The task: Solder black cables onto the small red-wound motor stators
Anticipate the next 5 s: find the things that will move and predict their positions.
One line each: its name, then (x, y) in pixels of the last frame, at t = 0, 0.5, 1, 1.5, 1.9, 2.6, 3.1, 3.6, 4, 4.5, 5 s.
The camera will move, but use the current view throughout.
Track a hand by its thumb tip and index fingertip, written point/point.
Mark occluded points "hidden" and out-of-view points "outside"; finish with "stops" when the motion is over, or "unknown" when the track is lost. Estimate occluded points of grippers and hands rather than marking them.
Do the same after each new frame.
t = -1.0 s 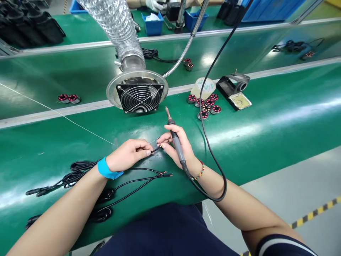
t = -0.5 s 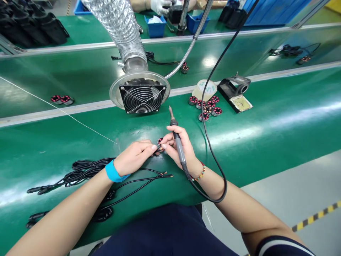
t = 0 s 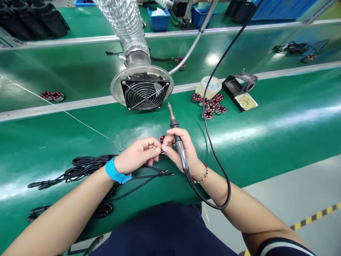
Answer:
soldering iron: (180, 146) (197, 147) (213, 148) (210, 149) (205, 148) (171, 149) (168, 148) (172, 147) (183, 146) (218, 153) (216, 153)
bundled black cable: (85, 163) (82, 162) (87, 159) (88, 159) (88, 158) (85, 159) (80, 162) (79, 162) (81, 161) (90, 160) (92, 159)
left hand: (163, 149)/(159, 154) (156, 143)/(154, 147) (155, 142)/(153, 147) (155, 141)/(153, 147) (155, 141)/(153, 147) (154, 141)/(153, 146) (152, 141)/(151, 141) (155, 144)/(155, 146) stops
right hand: (162, 148)/(167, 134) (175, 138)/(172, 131) (179, 139)/(179, 144) (179, 139)/(178, 144) (177, 139)/(175, 137) (160, 144)/(155, 132) (160, 144)/(153, 135) (160, 145)/(157, 132) (169, 138)/(164, 126) (183, 145)/(181, 148) (181, 143)/(179, 148)

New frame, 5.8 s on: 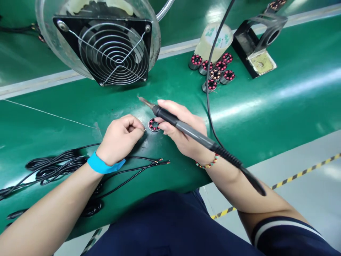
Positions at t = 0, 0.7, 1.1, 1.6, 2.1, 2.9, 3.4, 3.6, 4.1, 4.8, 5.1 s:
soldering iron: (191, 132) (159, 130) (159, 132) (160, 130) (163, 130) (162, 130) (203, 138) (220, 140) (212, 138) (189, 129) (168, 133)
bundled black cable: (45, 163) (43, 164) (41, 165) (38, 166) (38, 167) (40, 165) (43, 164) stops
left hand: (141, 130)/(142, 133) (140, 129)/(141, 131) (137, 127)/(138, 127) (137, 127)/(137, 128) (139, 129)/(141, 132) (138, 129)/(140, 131) (139, 128)/(142, 130) stops
right hand: (160, 124)/(155, 107) (152, 125)/(139, 113) (150, 127)/(139, 112) (149, 127)/(139, 113) (149, 128)/(141, 111) (149, 124)/(141, 110) (166, 124)/(163, 120) (173, 130)/(170, 133) (172, 130)/(169, 133) (161, 122)/(157, 101) (152, 125)/(143, 112)

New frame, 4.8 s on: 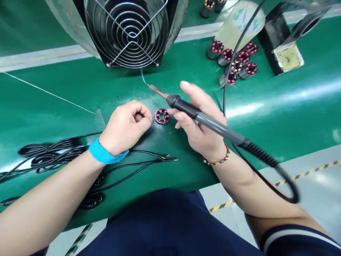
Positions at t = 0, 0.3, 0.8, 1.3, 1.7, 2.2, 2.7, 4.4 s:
soldering iron: (213, 124) (182, 128) (175, 123) (168, 127) (164, 126) (172, 124) (182, 121) hidden
red-wound motor stator: (162, 116) (162, 116) (161, 116) (158, 118) (154, 117) (161, 115) (173, 109) hidden
bundled black cable: (41, 149) (41, 149) (43, 148) (43, 147) (44, 146) (59, 144) (18, 102) (18, 102)
left hand: (147, 120)/(151, 121) (146, 119)/(150, 121) (147, 120)/(145, 119) (149, 118)/(145, 121) (153, 118)/(151, 121) (152, 117)/(156, 126) (107, 71)/(116, 89) (119, 111)/(103, 91)
right hand: (177, 114)/(176, 88) (164, 117)/(156, 101) (163, 118)/(153, 100) (162, 124)/(149, 103) (158, 119)/(146, 103) (163, 118)/(154, 98) (170, 117)/(164, 97) unknown

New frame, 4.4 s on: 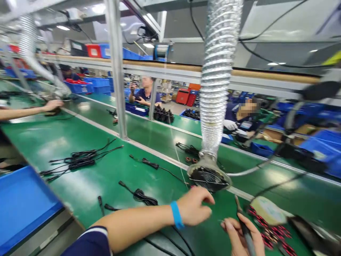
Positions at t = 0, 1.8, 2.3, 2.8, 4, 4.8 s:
soldering iron: hidden hidden (252, 232) (252, 238) (227, 235) outside
bundled black cable: hidden (179, 144) hidden hidden (157, 185) (157, 185)
bundled black cable: hidden (178, 146) hidden hidden (146, 190) (146, 190)
left hand: (207, 207)/(210, 201) (202, 153)/(202, 149) unknown

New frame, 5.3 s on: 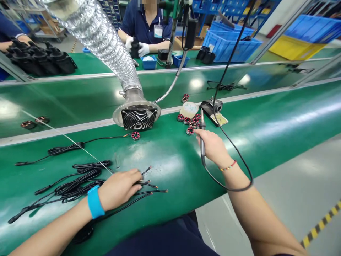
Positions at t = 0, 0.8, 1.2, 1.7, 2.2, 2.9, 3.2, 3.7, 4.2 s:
soldering iron: (202, 142) (165, 152) (156, 162) (158, 165) (161, 161) (160, 162) (160, 162) (165, 158) (166, 159)
red-wound motor stator: (191, 131) (159, 150) (149, 161) (150, 161) (151, 158) (153, 157) (152, 157) (155, 154) (153, 154)
thin solder wire: (64, 135) (64, 135) (64, 135) (64, 135) (64, 135) (85, 110) (81, 142) stops
left hand: (138, 182)/(139, 184) (141, 146)/(142, 156) (146, 156)/(141, 163) (143, 148)/(139, 154) (146, 151)/(142, 157) (145, 158)/(145, 162) (143, 153)/(144, 154) (144, 174)/(144, 174) (147, 164)/(146, 168)
right hand: (197, 137)/(192, 132) (164, 151)/(154, 141) (149, 167)/(143, 154) (150, 166)/(143, 155) (150, 165)/(147, 151) (150, 164)/(148, 150) (152, 163)/(148, 150) (161, 156)/(152, 144) (153, 158)/(152, 145)

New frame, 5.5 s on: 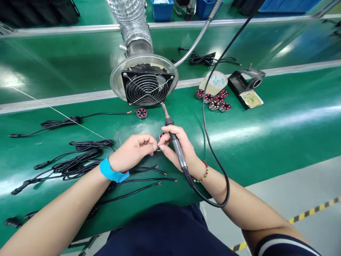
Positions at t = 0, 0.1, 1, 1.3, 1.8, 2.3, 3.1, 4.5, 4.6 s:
soldering iron: (177, 147) (181, 144) (212, 145) (211, 146) (210, 146) (190, 143) (166, 147) (212, 151) (221, 152)
bundled black cable: (92, 145) (88, 144) (86, 140) (89, 140) (90, 139) (90, 139) (85, 145) (87, 142) (88, 142)
left hand: (158, 146)/(155, 150) (155, 144)/(152, 148) (151, 137)/(150, 143) (151, 137)/(149, 144) (150, 138)/(150, 143) (152, 137)/(150, 143) (153, 139)/(151, 143) (152, 145)/(153, 148) (152, 145)/(153, 148)
right hand: (162, 144)/(163, 129) (166, 141)/(166, 124) (177, 137)/(178, 138) (175, 138)/(177, 141) (175, 138)/(177, 141) (169, 137)/(167, 123) (159, 142)/(151, 132) (177, 139)/(175, 139) (180, 141)/(179, 145)

